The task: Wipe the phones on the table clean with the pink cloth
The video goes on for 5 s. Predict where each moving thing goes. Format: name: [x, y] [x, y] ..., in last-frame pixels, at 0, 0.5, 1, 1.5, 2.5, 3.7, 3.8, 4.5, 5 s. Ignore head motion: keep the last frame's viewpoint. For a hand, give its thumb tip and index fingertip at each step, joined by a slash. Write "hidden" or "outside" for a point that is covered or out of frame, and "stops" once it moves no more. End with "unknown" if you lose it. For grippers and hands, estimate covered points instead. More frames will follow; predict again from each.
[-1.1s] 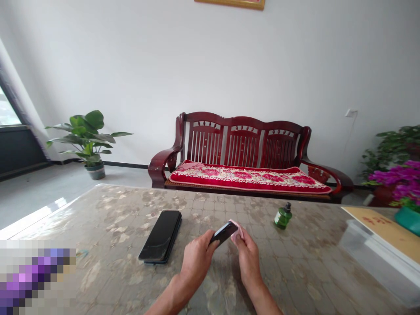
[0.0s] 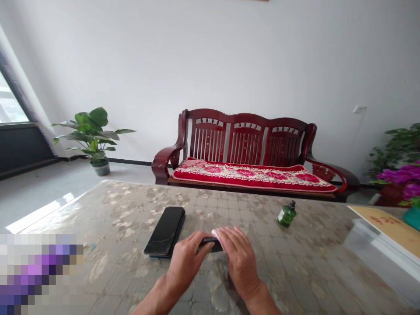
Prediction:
pink cloth: [216, 234] [223, 234] [236, 235] [239, 232] [239, 229] [223, 248] [227, 236] [226, 240] [214, 254]
dark blue phone: [210, 244] [209, 247] [214, 245] [220, 253] [221, 252] [225, 251] [225, 252] [224, 252] [221, 248]
left hand: [211, 242]/[212, 241] [201, 247]/[200, 248] [201, 250]/[200, 252] [207, 270]/[211, 263] [206, 278]/[213, 257] [215, 270]/[217, 273] [215, 270]/[216, 273] [212, 272]/[216, 268] [205, 255]/[214, 243]
right hand: [227, 245]/[217, 231] [230, 242]/[221, 228] [243, 239]/[235, 231] [243, 233]/[239, 227] [245, 236]/[240, 224] [230, 262]/[218, 242] [232, 249]/[222, 233] [231, 254]/[222, 235] [216, 247]/[209, 251]

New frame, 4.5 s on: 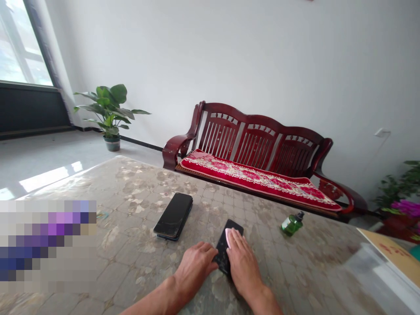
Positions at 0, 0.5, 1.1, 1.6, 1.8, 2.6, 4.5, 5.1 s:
pink cloth: [229, 235] [219, 246] [214, 238] [212, 241] [212, 241] [212, 248] [231, 249] [251, 242]
dark blue phone: [228, 246] [227, 241] [227, 247] [265, 272] [271, 277] [315, 276] [321, 284] [321, 284]
phone with rose-gold back: [174, 214] [174, 214] [174, 214] [174, 214] [174, 214] [174, 214] [177, 213] [216, 244]
left hand: [213, 263]/[217, 260] [211, 245]/[220, 236] [212, 237]/[214, 238] [212, 240]/[212, 244] [212, 239]/[211, 244] [214, 243]/[214, 247] [185, 208]/[181, 198] [219, 253]/[216, 231]
right hand: [232, 250]/[226, 230] [224, 240]/[214, 243] [222, 245]/[222, 227] [280, 269]/[262, 247] [295, 293]/[268, 251] [318, 287]/[328, 291] [237, 247]/[231, 242] [255, 238]/[251, 235]

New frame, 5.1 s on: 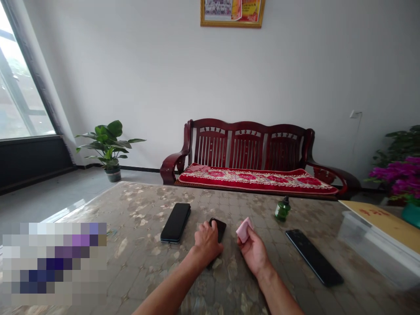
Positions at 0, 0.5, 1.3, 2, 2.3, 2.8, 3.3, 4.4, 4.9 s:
pink cloth: [244, 230] [245, 229] [243, 227] [243, 226] [243, 228] [239, 227] [226, 246] [222, 230] [219, 230]
phone with rose-gold back: [214, 239] [218, 238] [217, 243] [219, 242] [220, 243] [226, 249] stops
left hand: [217, 246]/[214, 228] [226, 241]/[218, 227] [210, 267]/[216, 248] [213, 267]/[221, 254] [212, 266]/[222, 255] [220, 274]/[229, 264] [223, 274]/[230, 269] [222, 273]/[227, 272] [221, 274]/[223, 274]
right hand: [246, 226]/[244, 224] [245, 225]/[246, 224] [244, 224]/[245, 222] [244, 224]/[245, 222] [244, 225]/[245, 222] [241, 229]/[237, 223] [230, 248]/[222, 249] [225, 231]/[219, 236] [223, 232]/[218, 237]

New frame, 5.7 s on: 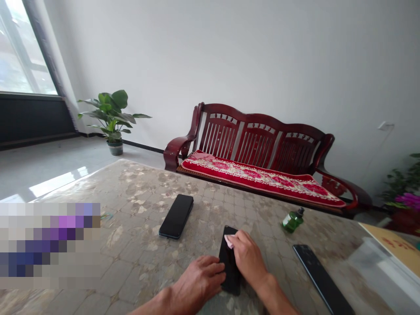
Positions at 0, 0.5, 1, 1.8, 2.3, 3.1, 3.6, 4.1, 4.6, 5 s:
pink cloth: [229, 241] [227, 240] [227, 248] [225, 251] [238, 250] [246, 248] [248, 246] [228, 234] [238, 228] [228, 232]
phone with rose-gold back: [230, 259] [230, 259] [230, 259] [229, 248] [230, 249] [224, 234] [218, 232] [221, 243] [223, 239] [223, 239]
left hand: [226, 286]/[225, 287] [224, 287]/[224, 289] [224, 285]/[222, 290] [219, 272]/[215, 280] [216, 280]/[222, 262] [219, 254]/[220, 240] [206, 239]/[207, 243] [212, 247]/[216, 245] [210, 245]/[213, 244] [209, 245]/[212, 244]
right hand: [236, 242]/[227, 244] [232, 240]/[225, 244] [233, 246]/[223, 248] [232, 253]/[224, 261] [244, 253]/[235, 250] [248, 248]/[244, 244] [252, 241]/[247, 237] [233, 237]/[223, 230] [242, 231]/[232, 223] [234, 234]/[225, 226]

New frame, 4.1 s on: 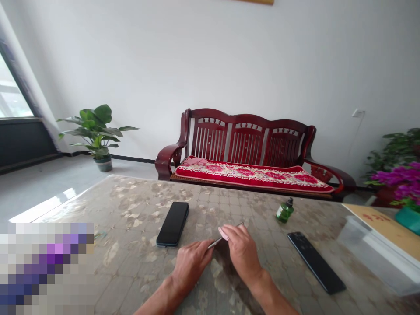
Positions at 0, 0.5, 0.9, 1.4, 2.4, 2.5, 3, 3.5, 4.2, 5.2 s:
pink cloth: [223, 233] [233, 225] [224, 230] [213, 235] [241, 225] [239, 222] [226, 222] [206, 235] [216, 233] [225, 235]
phone with rose-gold back: [219, 242] [221, 239] [220, 238] [221, 236] [223, 235] [222, 234] [217, 240] [207, 247] [210, 244] [212, 245]
left hand: [209, 247]/[213, 245] [208, 246]/[211, 245] [207, 246]/[210, 245] [206, 245]/[209, 245] [207, 244]/[209, 245] [208, 244]/[210, 245] [212, 246]/[207, 254] [206, 239]/[207, 244] [208, 237]/[210, 240] [211, 240]/[213, 244]
right hand: [228, 234]/[219, 229] [237, 227]/[227, 221] [229, 232]/[220, 225] [219, 236]/[210, 231] [240, 220]/[238, 232] [238, 220]/[236, 227] [227, 223]/[221, 220] [214, 236]/[205, 228] [224, 234]/[213, 223] [227, 231]/[223, 235]

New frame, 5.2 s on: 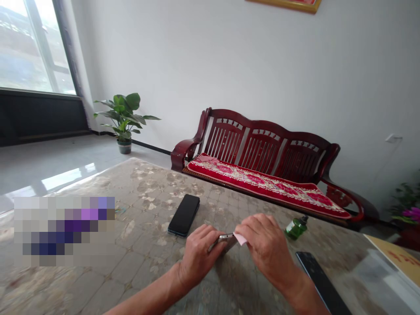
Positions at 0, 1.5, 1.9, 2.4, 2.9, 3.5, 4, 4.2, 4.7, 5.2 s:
pink cloth: [240, 237] [243, 245] [238, 244] [242, 227] [236, 240] [236, 237] [233, 240] [240, 237] [235, 239] [250, 231]
left hand: [224, 239]/[224, 243] [229, 244]/[230, 245] [226, 241]/[226, 242] [222, 234]/[221, 236] [216, 229]/[213, 236] [218, 243]/[214, 246] [219, 247]/[212, 254] [220, 246]/[213, 252] stops
right hand: [243, 234]/[238, 237] [246, 239]/[240, 243] [246, 241]/[236, 238] [242, 231]/[237, 221] [233, 239]/[227, 236] [239, 236]/[237, 242] [239, 242]/[231, 230] [243, 241]/[236, 228] [239, 244]/[233, 230] [252, 237]/[249, 224]

